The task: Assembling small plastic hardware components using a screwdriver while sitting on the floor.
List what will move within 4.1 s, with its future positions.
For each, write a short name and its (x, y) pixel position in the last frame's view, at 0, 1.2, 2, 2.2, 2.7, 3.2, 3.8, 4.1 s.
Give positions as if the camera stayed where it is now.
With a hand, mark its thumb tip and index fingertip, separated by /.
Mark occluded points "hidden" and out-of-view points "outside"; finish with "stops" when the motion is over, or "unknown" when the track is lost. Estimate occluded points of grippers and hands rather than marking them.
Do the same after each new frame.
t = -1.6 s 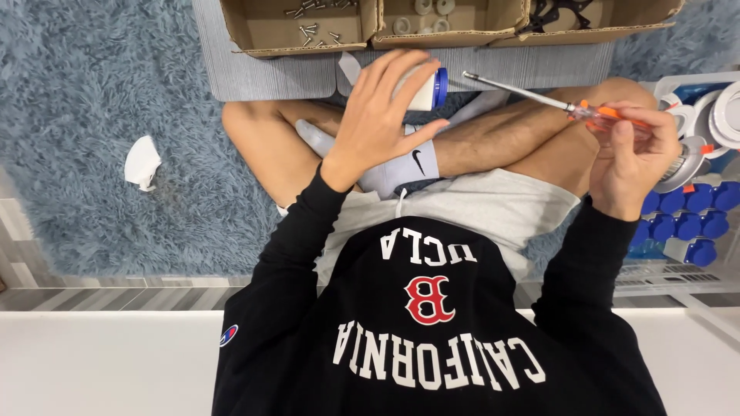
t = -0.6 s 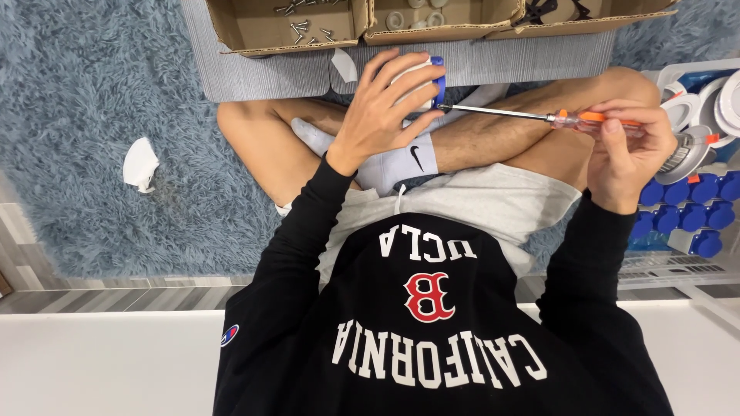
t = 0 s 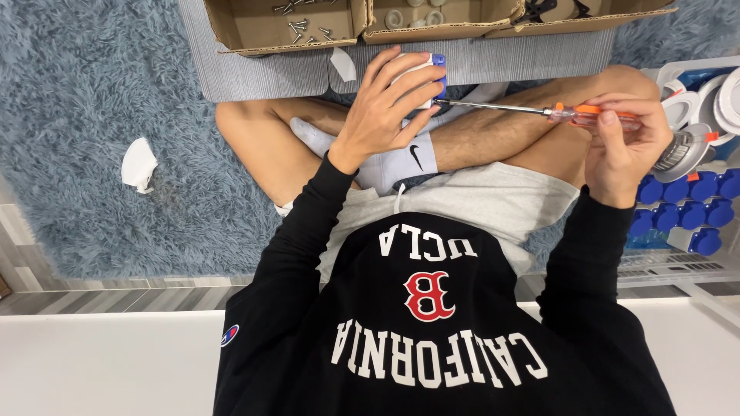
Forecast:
right hand: (606, 112)/(616, 109) (576, 130)/(596, 108) (592, 112)/(587, 107) (592, 114)/(590, 108) (585, 102)/(581, 101) (586, 101)/(573, 99) (586, 101)/(575, 95) (580, 115)/(591, 99)

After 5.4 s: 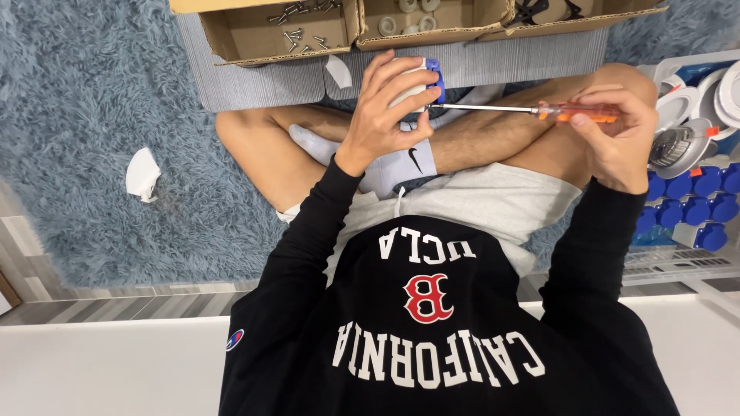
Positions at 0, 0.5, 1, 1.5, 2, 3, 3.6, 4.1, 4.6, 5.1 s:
orange-handled screwdriver: (532, 110) (539, 118) (546, 137) (549, 135) (536, 156) hidden hidden (368, 174) stops
blue socket with flip lid: (435, 81) (434, 80) (434, 77) (433, 73) (436, 74) (429, 73) (424, 70) (407, 81) (439, 161) (431, 161)
white plastic socket housing: (410, 83) (408, 86) (408, 86) (408, 81) (401, 81) (401, 80) (397, 75) (407, 68) (403, 88) (403, 88)
left hand: (426, 108)/(439, 96) (426, 106)/(439, 93) (426, 104)/(438, 91) (434, 96)/(439, 82) (401, 90)/(411, 83) (437, 95)/(440, 48) (436, 95)/(443, 49) (433, 104)/(426, 64) (457, 195)/(444, 156) (446, 188)/(433, 149)
right hand: (572, 120)/(583, 102) (576, 115)/(584, 97) (579, 107)/(579, 94) (584, 120)/(592, 107) (576, 130)/(582, 118) (430, 101)/(431, 92) (426, 114)/(431, 99) (429, 136)/(426, 127) (463, 136)/(455, 119) (458, 136)/(453, 128)

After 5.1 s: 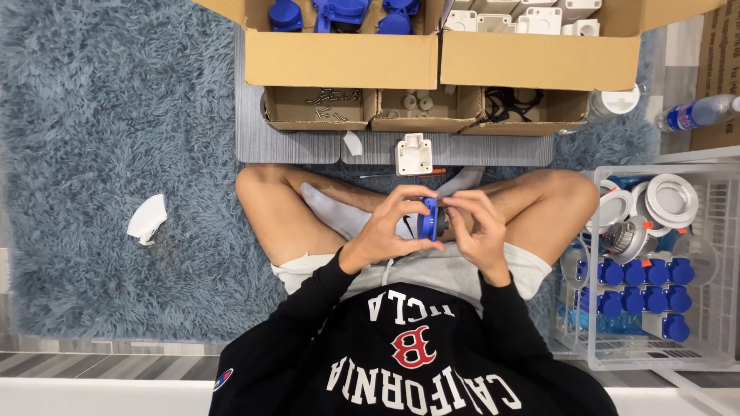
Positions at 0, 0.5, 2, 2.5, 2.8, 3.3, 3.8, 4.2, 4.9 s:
orange-handled screwdriver: (405, 174) (405, 174) (394, 174) (442, 220) (497, 219) (485, 218) (473, 222) (467, 222) (446, 233)
blue socket with flip lid: (429, 220) (400, 207) (393, 218) (368, 200) (374, 192) (404, 191) (399, 191) (394, 189) (387, 196)
black rubber gasket: (445, 218) (581, 181) hidden hidden hidden hidden hidden hidden hidden
left hand: (441, 243)/(432, 210) (414, 231)/(394, 200) (393, 221)/(399, 200) (346, 187)/(370, 180) (346, 174)/(377, 175) (393, 176)/(412, 175) (398, 176)/(408, 181) (391, 171)/(405, 179) (386, 177)/(401, 187)
right hand: (448, 206)/(445, 199) (563, 151)/(561, 149) (418, 173)/(418, 165) (459, 231)/(453, 214) (515, 232)/(516, 215) (510, 230)/(516, 214) (495, 238)/(493, 223) (477, 233)/(481, 216) (466, 241)/(462, 242)

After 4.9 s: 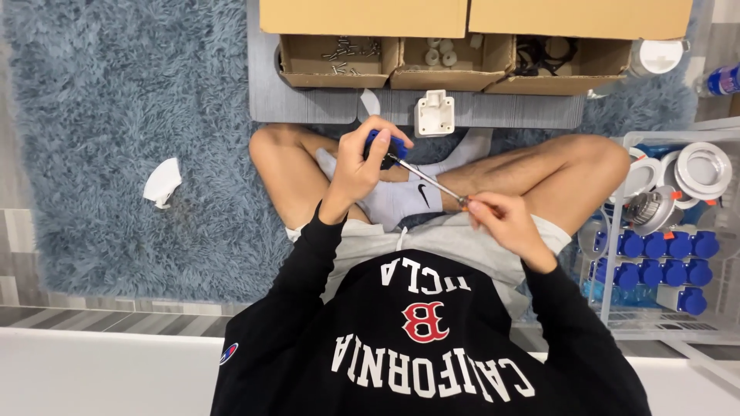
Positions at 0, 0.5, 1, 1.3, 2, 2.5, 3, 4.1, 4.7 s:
orange-handled screwdriver: (450, 192) (445, 206) (459, 197) (458, 196) (455, 204) (462, 193) (467, 189) (466, 198) (458, 201)
right hand: (471, 202)/(467, 203) (470, 218)/(460, 217) (475, 214)/(481, 201) (477, 212)/(485, 198) (476, 221)/(475, 207) (478, 211)/(487, 192) (492, 196)/(503, 189) (481, 215)/(486, 202) (483, 219)/(476, 211)

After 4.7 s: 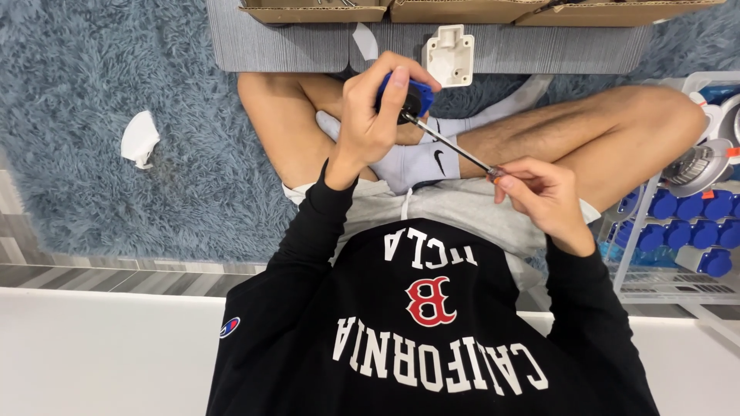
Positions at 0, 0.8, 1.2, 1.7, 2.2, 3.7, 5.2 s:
orange-handled screwdriver: (476, 162) (483, 159) (478, 160) (475, 164) (478, 156) hidden (466, 88)
blue socket with flip lid: (407, 98) (414, 98) (410, 97) (407, 103) (407, 91) (417, 113) (460, 158)
left hand: (406, 72)/(427, 86) (411, 67)/(431, 85) (405, 67)/(425, 81) (404, 70)/(422, 85) (402, 67)/(422, 80) (411, 115)/(430, 87) (444, 142)/(473, 147)
right hand: (504, 183)/(496, 174) (505, 185)/(515, 167) (498, 184)/(507, 165) (494, 186)/(502, 165) (494, 177)/(506, 159) (439, 114)/(439, 99) (526, 141)/(498, 143)

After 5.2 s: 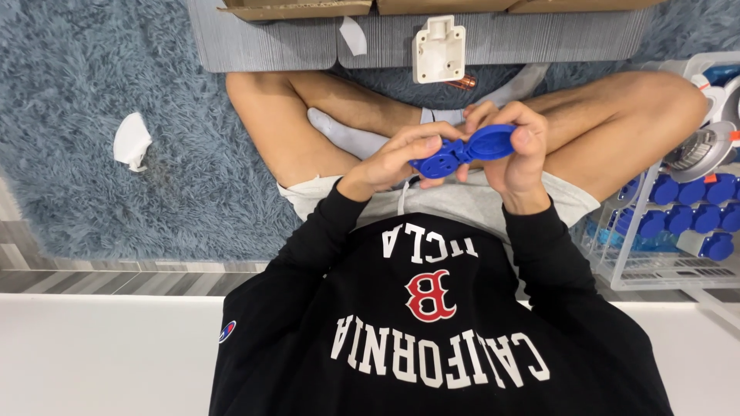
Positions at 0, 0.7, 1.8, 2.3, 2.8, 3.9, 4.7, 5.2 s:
blue socket with flip lid: (453, 155) (422, 134) (447, 125) stops
left hand: (435, 140)/(466, 144) (439, 163)/(438, 103) (444, 154)/(437, 96) (424, 129)/(430, 80) (442, 153)/(439, 105) (434, 135)/(439, 92) (445, 152)/(444, 95) (442, 156)/(440, 96)
right hand: (520, 136)/(492, 137) (468, 147)/(480, 108) (473, 133)/(472, 98) (461, 140)/(473, 122) (472, 135)/(476, 97) (466, 140)/(479, 105) (472, 130)/(474, 99) (468, 134)/(474, 103)

